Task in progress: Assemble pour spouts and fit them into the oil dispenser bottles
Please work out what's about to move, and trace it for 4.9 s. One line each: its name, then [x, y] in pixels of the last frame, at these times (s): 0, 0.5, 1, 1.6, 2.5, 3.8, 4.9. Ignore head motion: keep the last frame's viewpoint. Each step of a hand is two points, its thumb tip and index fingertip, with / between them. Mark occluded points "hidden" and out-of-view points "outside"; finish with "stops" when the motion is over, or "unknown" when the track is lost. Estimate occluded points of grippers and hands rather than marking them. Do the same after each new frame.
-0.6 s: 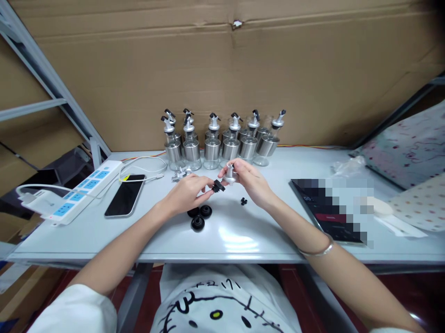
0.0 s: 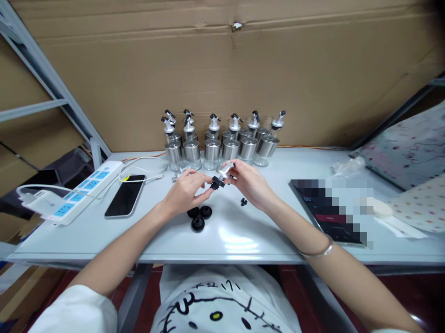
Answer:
silver pour spout body: [222, 173] [219, 175] [217, 181] [217, 183] [216, 184] [213, 193] [209, 182]
black round stopper: [216, 183] [214, 182] [212, 189] [212, 190] [214, 178] [212, 188] [208, 187]
left hand: [211, 188]/[212, 186] [206, 187]/[210, 176] [203, 195]/[216, 179] [204, 194]/[214, 184] [213, 184]/[210, 173] [207, 195]/[203, 196] [208, 190]/[214, 182]
right hand: [235, 160]/[225, 167] [231, 165]/[221, 169] [227, 170]/[219, 175] [227, 173]/[219, 177] [217, 185]/[217, 178] [219, 195]/[219, 189] [236, 172]/[231, 172]

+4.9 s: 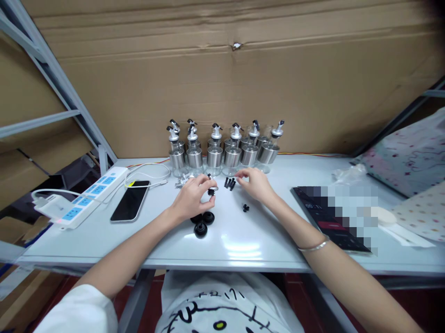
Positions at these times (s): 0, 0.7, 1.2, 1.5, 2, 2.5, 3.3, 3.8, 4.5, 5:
black spout lever: [238, 180] [238, 188] [221, 175] [219, 177] [219, 179] stops
left hand: [211, 195]/[216, 188] [217, 192]/[213, 172] [219, 196]/[215, 168] [218, 194]/[214, 166] [219, 196]/[218, 175] [219, 196]/[221, 177] [221, 199]/[217, 177] [220, 199]/[217, 178] [221, 201]/[219, 179] [219, 198]/[215, 172]
right hand: [238, 178]/[233, 178] [244, 191]/[239, 187] [223, 183]/[229, 183] [222, 183]/[229, 183] [220, 188]/[227, 187] [220, 190]/[228, 189] [218, 192]/[226, 190] [222, 189]/[228, 189] [221, 189]/[218, 186] [220, 188]/[219, 187]

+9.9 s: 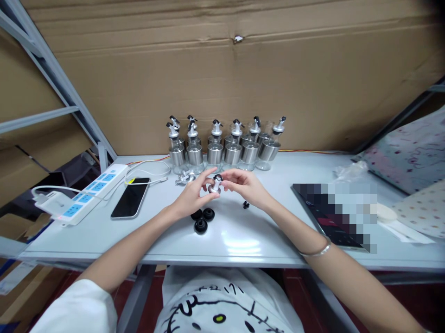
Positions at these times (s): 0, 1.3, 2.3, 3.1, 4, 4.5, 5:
silver pour spout body: [216, 186] [223, 191] [226, 177] hidden hidden hidden [236, 162]
black spout lever: [218, 177] [226, 184] [232, 176] hidden hidden [241, 159] [248, 165]
left hand: [219, 195]/[216, 168] [222, 199]/[225, 179] [218, 192]/[219, 169] [219, 203]/[220, 204] [207, 177]/[202, 162] [223, 199]/[221, 181] [223, 204]/[221, 191]
right hand: [221, 184]/[220, 178] [228, 194]/[226, 188] [231, 166]/[228, 169] [221, 124]/[217, 123] unknown

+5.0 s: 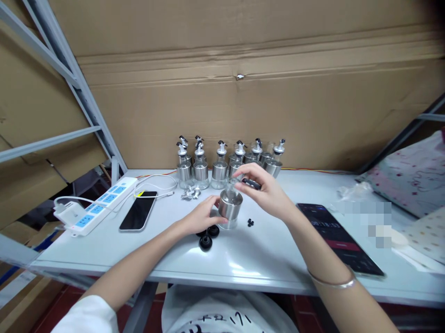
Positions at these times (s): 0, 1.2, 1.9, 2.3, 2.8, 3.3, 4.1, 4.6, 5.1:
silver pour spout body: [241, 180] [236, 177] [235, 182] [235, 179] [225, 146] [222, 143] stops
black spout lever: [251, 184] [238, 167] [239, 171] [240, 173] [228, 140] [222, 138] stops
glass and steel oil bottle: [229, 205] [230, 206] [230, 207] [230, 207] [220, 172] [222, 164] hidden hidden hidden
left hand: [228, 220]/[226, 207] [229, 221]/[226, 207] [229, 221]/[225, 208] [228, 220]/[229, 203] [209, 197]/[209, 178] [199, 202]/[198, 185] [190, 178]/[177, 166] [189, 184]/[179, 168] [189, 186]/[181, 174]
right hand: [236, 182]/[236, 180] [237, 154]/[234, 170] [233, 161]/[230, 175] [227, 191]/[232, 186] [217, 159]/[222, 154] [214, 160]/[217, 153] [261, 169]/[267, 157] [261, 173]/[265, 165] [269, 168]/[271, 164]

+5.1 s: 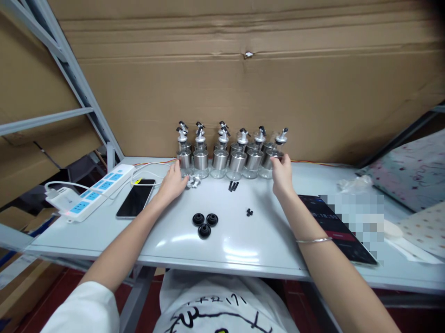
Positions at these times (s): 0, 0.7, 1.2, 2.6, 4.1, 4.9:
silver pour spout body: [195, 182] [200, 181] [212, 185] [224, 192] [226, 193] [224, 189]
small black spout cap: [250, 211] [250, 211] hidden [249, 210] [232, 183] [229, 182]
left hand: [187, 175]/[180, 162] [202, 184]/[202, 184] [211, 182]/[208, 185] [224, 208]/[219, 195] stops
right hand: [271, 158]/[274, 154] [260, 161]/[266, 149] [215, 191]/[214, 184] [243, 207]/[255, 211] [231, 188]/[233, 184] [229, 181]/[228, 181]

